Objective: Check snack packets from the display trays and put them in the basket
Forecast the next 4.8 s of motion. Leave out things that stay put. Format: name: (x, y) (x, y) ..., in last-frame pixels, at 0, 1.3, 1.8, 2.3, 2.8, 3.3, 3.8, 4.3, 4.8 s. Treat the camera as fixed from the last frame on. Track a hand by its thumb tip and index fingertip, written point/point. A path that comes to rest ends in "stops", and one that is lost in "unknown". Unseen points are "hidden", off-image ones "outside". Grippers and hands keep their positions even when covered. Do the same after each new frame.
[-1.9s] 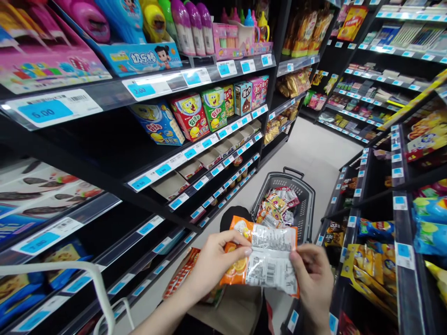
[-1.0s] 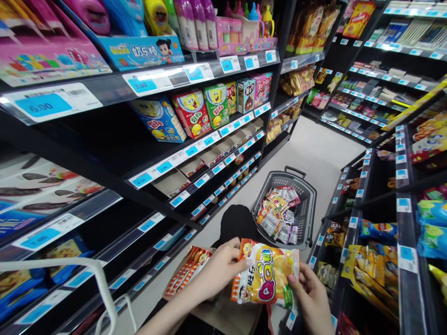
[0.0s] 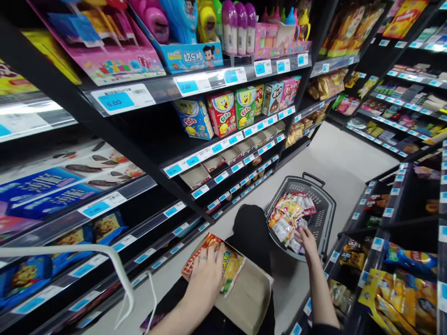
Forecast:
orange QQ candy packet: (229, 269) (263, 331) outside (256, 308) outside outside outside outside outside
left hand: (218, 273)/(224, 245) outside (248, 314)/(241, 291) (259, 303)/(251, 296) outside/(274, 292) (261, 298)/(263, 304) (263, 320)/(264, 314) (262, 308)/(257, 311) (238, 334)/(263, 304)

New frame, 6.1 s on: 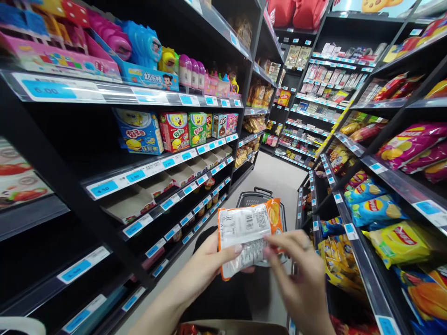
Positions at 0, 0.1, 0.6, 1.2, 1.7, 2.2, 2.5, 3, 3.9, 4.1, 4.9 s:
orange QQ candy packet: (248, 236) (251, 236) (259, 246) (261, 259) (257, 264) (272, 251) (263, 245) (259, 247) (251, 258) (234, 221) (252, 245)
left hand: (247, 244)/(250, 220) (247, 249)/(249, 218) (242, 249)/(242, 229) (244, 263)/(243, 259) (241, 246)/(238, 254) (243, 253)/(252, 234) (235, 232)/(234, 255) (236, 232)/(239, 249) (249, 263)/(257, 238) (241, 231)/(240, 215) (241, 249)/(244, 236)
right hand: (264, 249)/(263, 233) (282, 239)/(291, 212) (288, 259)/(290, 250) (297, 263)/(296, 260) (292, 256)/(290, 264) (325, 256)/(302, 233) (294, 245)/(296, 261) (293, 242)/(293, 258) (286, 233)/(279, 217) (268, 261)/(283, 217) (282, 268)/(286, 234)

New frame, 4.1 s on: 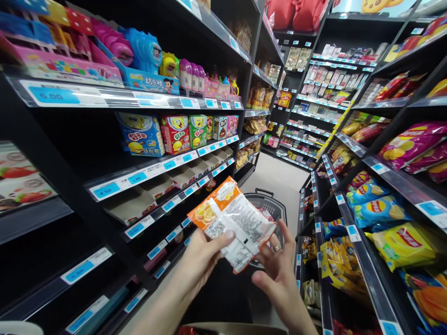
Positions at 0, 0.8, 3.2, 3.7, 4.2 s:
orange QQ candy packet: (233, 223) (250, 247) hidden hidden hidden
cardboard display tray: (232, 329) (232, 329) hidden outside outside
left hand: (239, 234)/(238, 217) (239, 251)/(242, 238) unknown
right hand: (265, 264)/(281, 220) (280, 271)/(284, 237) (262, 296)/(256, 280) outside outside

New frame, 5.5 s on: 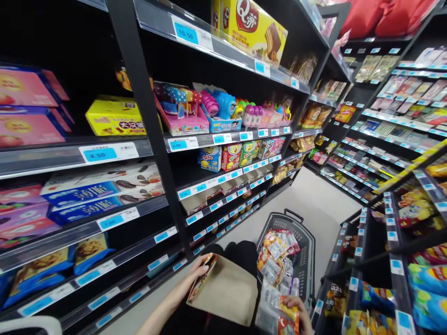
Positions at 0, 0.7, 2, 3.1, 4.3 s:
orange QQ candy packet: (279, 313) (280, 331) (232, 245) (238, 288) (239, 288)
cardboard display tray: (223, 289) (222, 275) (222, 260) stops
left hand: (208, 264)/(217, 253) (213, 242)/(218, 242) (238, 248)/(240, 241) (227, 281)/(227, 272) (240, 272)/(228, 277)
right hand: (292, 309)/(290, 311) (298, 318)/(292, 320) (256, 258)/(256, 246) (257, 300)/(259, 275) (263, 277)/(271, 296)

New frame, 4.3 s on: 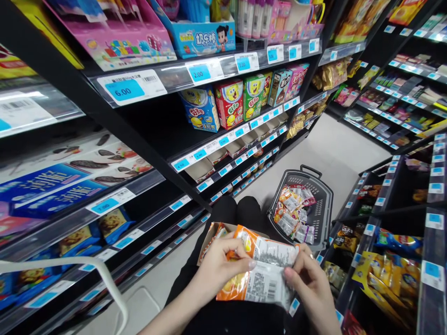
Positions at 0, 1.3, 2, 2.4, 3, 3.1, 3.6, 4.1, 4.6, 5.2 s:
orange QQ candy packet: (257, 271) (265, 259) (261, 246) (265, 251) (265, 263) (265, 263) (272, 267) (269, 255) (267, 256) (267, 270)
left hand: (256, 262)/(243, 268) (246, 240)/(244, 256) (261, 280)/(268, 239) (244, 245)/(249, 226) (241, 255)/(245, 260) (240, 251)/(242, 260) (238, 254)/(244, 245) (243, 242)/(236, 264) (241, 241)/(237, 262) (234, 252)/(241, 242)
right hand: (286, 264)/(296, 283) (294, 266)/(284, 267) (265, 268)/(251, 270) (281, 263)/(284, 239) (287, 265)/(285, 273) (288, 264)/(286, 274) (305, 272)/(295, 262) (294, 255)/(287, 255) (294, 260)/(289, 267) (309, 278)/(298, 261)

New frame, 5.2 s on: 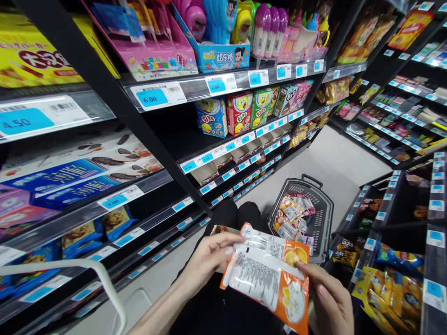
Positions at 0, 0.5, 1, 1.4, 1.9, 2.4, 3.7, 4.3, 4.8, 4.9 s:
orange QQ candy packet: (267, 275) (262, 288) (249, 233) (254, 253) (259, 251) (256, 261) (289, 230) hidden hidden hidden
orange QQ candy packet: (218, 239) (218, 239) (218, 239) hidden hidden hidden (223, 239) (271, 279) (256, 269) (258, 274)
cardboard display tray: (228, 241) (228, 241) (228, 241) (228, 241) (228, 241) (228, 241) (240, 255) (223, 241) stops
left hand: (238, 253)/(245, 244) (253, 303)/(266, 261) (251, 235)/(250, 221) (241, 273)/(245, 223) (246, 252)/(247, 254) (246, 246)/(246, 242) (217, 247)/(222, 249) (244, 281)/(255, 274) (244, 274)/(250, 255) (244, 275)/(250, 257)
right hand: (310, 283)/(299, 267) (278, 259)/(278, 242) (260, 261)/(278, 230) (275, 274)/(285, 250) (284, 265)/(281, 269) (287, 256)/(284, 255) (301, 221)/(301, 222) (284, 271)/(270, 241) (282, 292)/(287, 249) (282, 300)/(285, 264)

